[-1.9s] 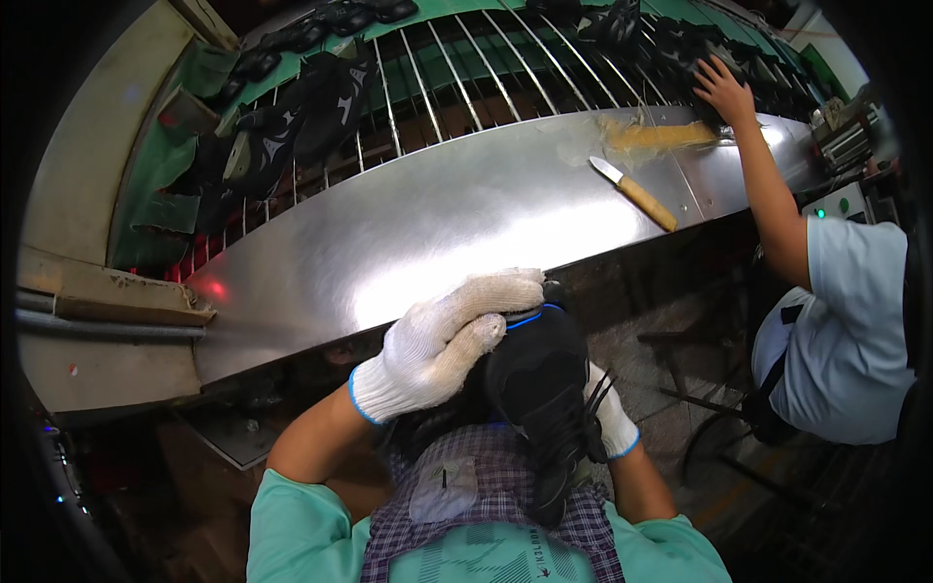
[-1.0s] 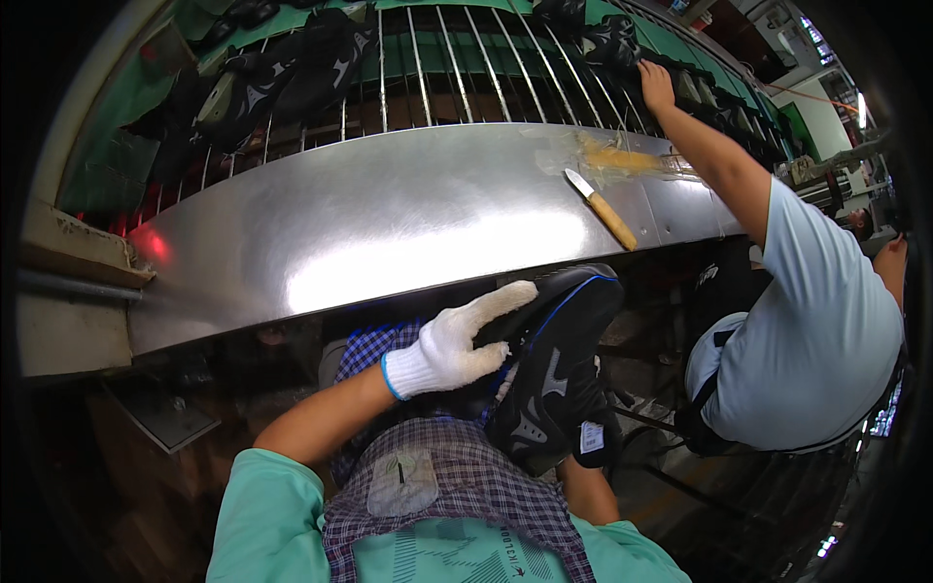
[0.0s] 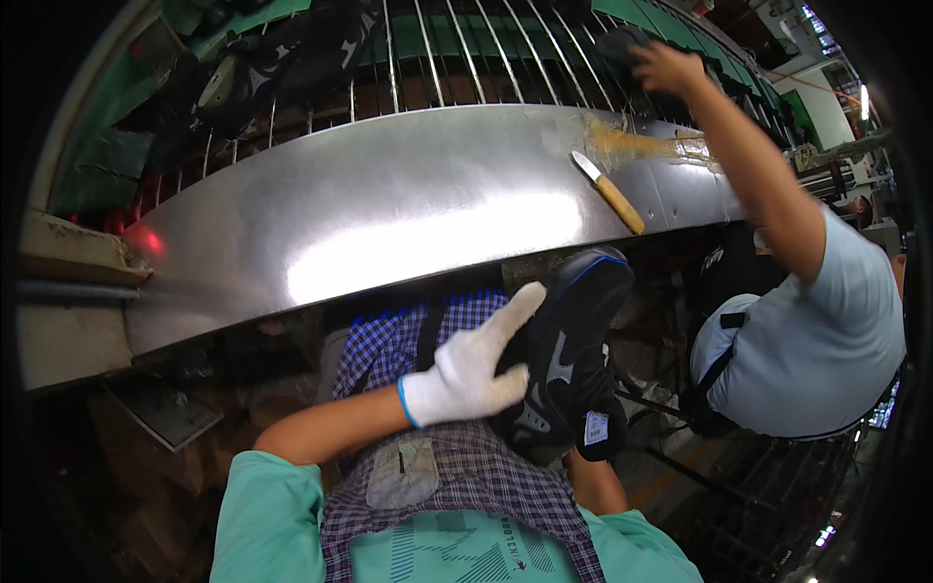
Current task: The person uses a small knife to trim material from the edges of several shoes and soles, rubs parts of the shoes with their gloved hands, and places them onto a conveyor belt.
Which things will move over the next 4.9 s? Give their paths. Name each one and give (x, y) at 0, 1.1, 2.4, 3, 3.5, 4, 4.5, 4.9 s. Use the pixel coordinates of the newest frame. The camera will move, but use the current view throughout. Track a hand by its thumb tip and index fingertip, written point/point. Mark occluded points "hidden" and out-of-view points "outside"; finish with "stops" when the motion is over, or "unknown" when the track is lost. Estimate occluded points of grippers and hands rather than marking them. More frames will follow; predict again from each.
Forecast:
black sneaker with sole attached: (569, 354) (430, 354) (428, 380) (420, 367) (405, 381) (402, 328) (429, 376) (411, 414)
left hand: (517, 372)/(526, 285) (413, 324)/(412, 249) (424, 238)/(408, 251) (360, 198)/(389, 206) (272, 184)/(338, 173) (357, 366)/(349, 254) (375, 420)/(373, 305) (338, 253)/(360, 278)
right hand: (570, 346)/(532, 325) (465, 285)/(441, 248) (465, 333)/(447, 257) (453, 354)/(432, 293) (347, 313)/(332, 212) (549, 324)/(480, 278) (517, 358)/(518, 324) (540, 513)/(493, 468)

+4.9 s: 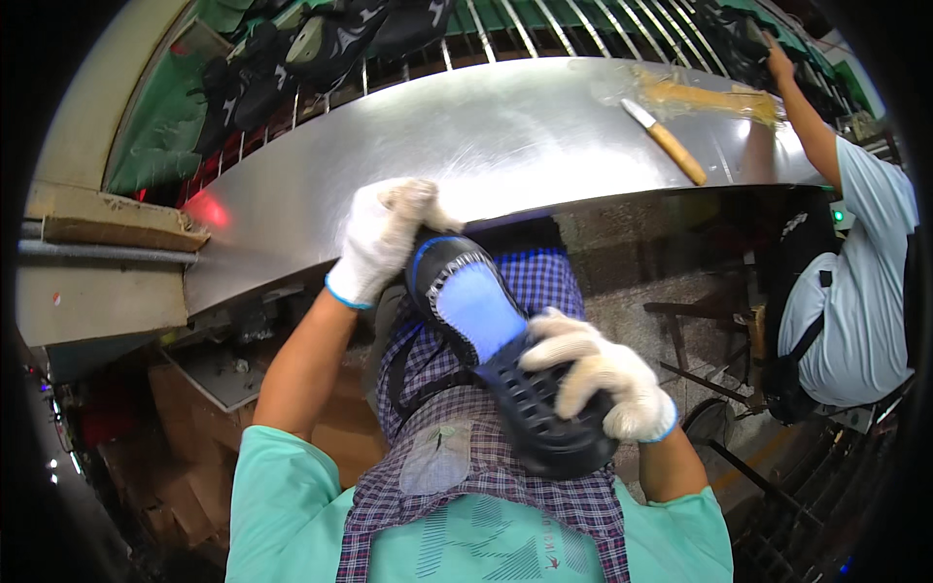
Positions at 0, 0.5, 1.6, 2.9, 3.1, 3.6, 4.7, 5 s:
black sneaker with sole attached: (493, 343) (533, 295) (548, 334) outside (557, 17) (473, 4) (367, 27) (352, 38)
small knife with wooden handle: (666, 143) (666, 143) (666, 143) (666, 143) (666, 143) (666, 143) (635, 120) (641, 115)
left hand: (425, 186)/(442, 218) (537, 387)/(508, 337) (524, 392)/(495, 362) (533, 97)/outside (548, 121)/outside (486, 56)/outside (356, 23)/(280, 3) (334, 35)/(249, 20)
right hand: (617, 450)/(569, 409) (548, 382)/(570, 299) (565, 350)/(581, 328) outside outside outside (650, 140)/(656, 106) (644, 137)/(654, 118)

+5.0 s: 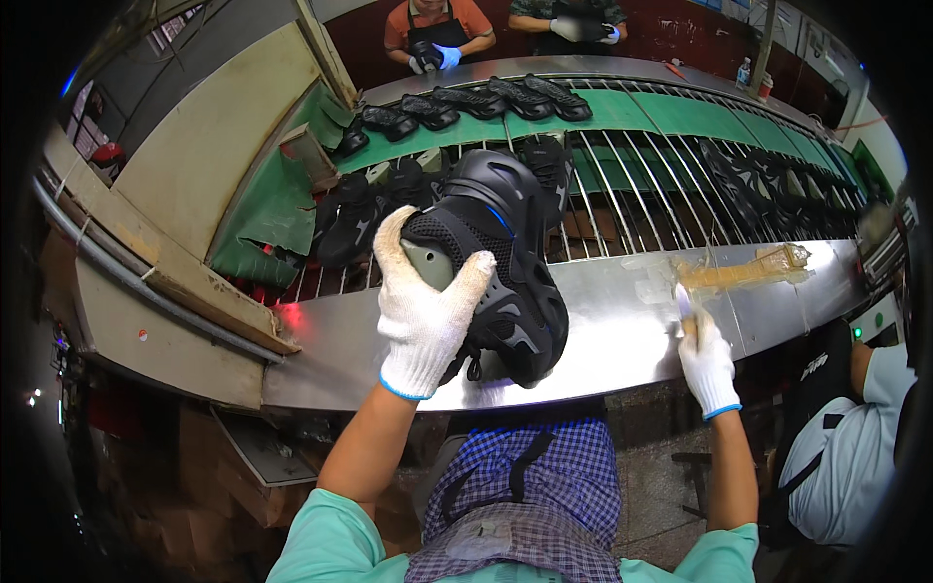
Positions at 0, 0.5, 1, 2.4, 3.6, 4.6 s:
black sneaker with sole attached: (496, 265) (480, 263) (473, 258) (455, 262) (449, 262) (504, 279)
small knife with wooden handle: (687, 315) (535, 324) (529, 326) (578, 326) hidden hidden
left hand: (484, 260)/(411, 211) (485, 272)/(402, 226) (478, 271)/(397, 224) (427, 246)/(366, 211) (430, 263)/(369, 212) (483, 367)/(464, 301)
right hand: (688, 329)/(698, 309) (528, 344)/(529, 311) (514, 354)/(534, 299) (578, 358)/(579, 309) (479, 256)/(481, 217) (529, 309)/(576, 229)

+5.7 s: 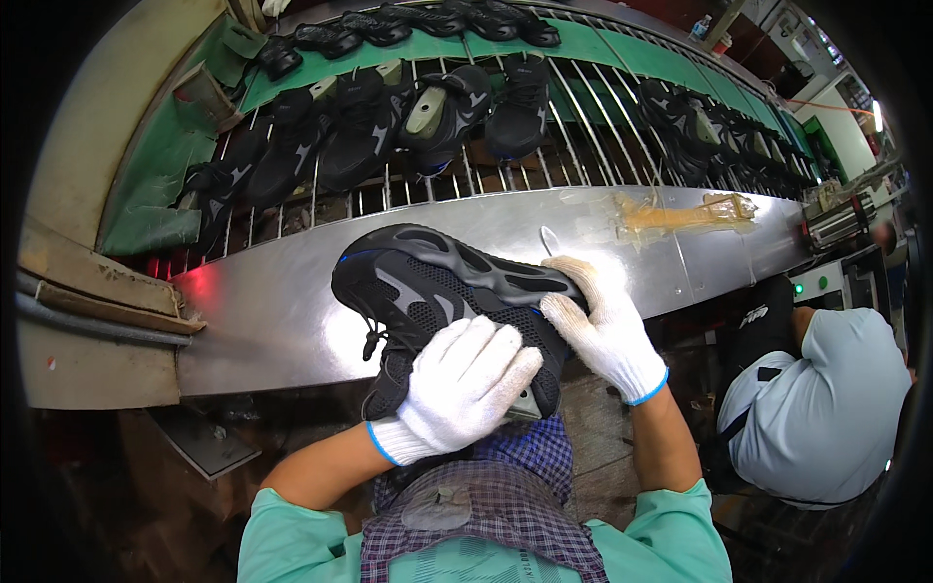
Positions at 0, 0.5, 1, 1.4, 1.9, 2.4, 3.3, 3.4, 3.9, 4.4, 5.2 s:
black sneaker with sole attached: (452, 303) (419, 305) (427, 304) (426, 312) (420, 312) (415, 315) (399, 323) (396, 321) (631, 150) (616, 108) (616, 108)
left hand: (509, 395)/(533, 351) (492, 389)/(515, 357) (494, 387)/(513, 352) (491, 394)/(508, 365) (474, 394)/(496, 368) (358, 417)/(335, 362) (327, 405)/(292, 350) (317, 402)/(287, 349) (272, 321)/(259, 307) (284, 282)/(272, 268) (246, 128)/(238, 112)
right hand: (541, 304)/(552, 262) (492, 310)/(509, 260) (477, 283)/(477, 243) (444, 286)/(469, 268) (415, 283)/(451, 266) (463, 331)/(430, 336) (426, 344)/(392, 347) (421, 359)/(388, 354) (665, 160)/(616, 148) (559, 126)/(569, 103) (587, 122)/(595, 104)

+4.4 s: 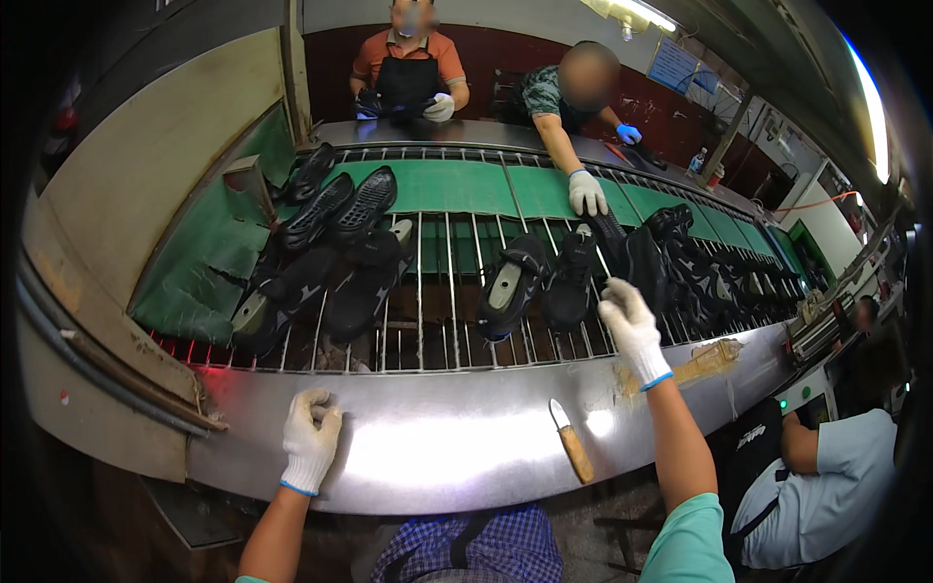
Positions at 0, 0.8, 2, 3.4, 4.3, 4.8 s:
black rubber sole: (318, 211) (322, 202) (256, 347) (233, 436) stops
black rubber sole: (364, 204) (364, 204) (365, 193) (375, 420) (315, 437) (315, 434)
left hand: (335, 412)/(323, 395) (306, 238)/(298, 217) (266, 446)/(253, 429) (368, 456)/(356, 427) (319, 455)/(303, 440) (318, 461)/(305, 448)
right hand: (602, 306)/(610, 281) (615, 289)/(623, 271) (368, 210)/(373, 203) (392, 455)/(408, 409) (432, 275)/(435, 217) (441, 210)/(425, 221)

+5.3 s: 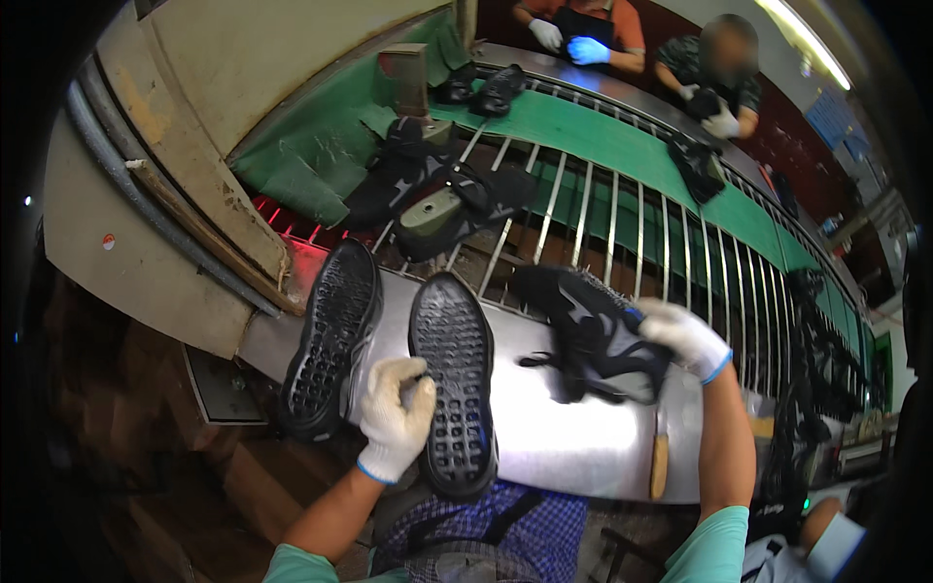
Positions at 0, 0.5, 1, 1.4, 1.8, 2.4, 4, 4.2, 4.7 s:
black rubber sole: (455, 382) (450, 374) (436, 370) (425, 366) (434, 367) (438, 362) (517, 570) (620, 516) (620, 513)
black shoe upper on a last: (595, 335) (593, 434) (543, 516) (560, 518) (551, 526) (638, 548) (554, 558) (543, 553) (585, 570)
left hand: (427, 383)/(418, 366) (418, 362)/(411, 345) (408, 347)/(401, 326) (399, 341)/(393, 319) (407, 342)/(397, 322) (449, 271)/(418, 230) (574, 521)/(603, 498) (579, 521)/(602, 500) (597, 545)/(628, 493)
right hand: (646, 324)/(628, 293) (585, 452)/(624, 402) (528, 571)/(594, 526) (578, 572)/(564, 519) (587, 505)/(547, 493) (643, 518)/(593, 501) (595, 548)/(563, 515) (591, 551)/(558, 512) (620, 554)/(584, 521)

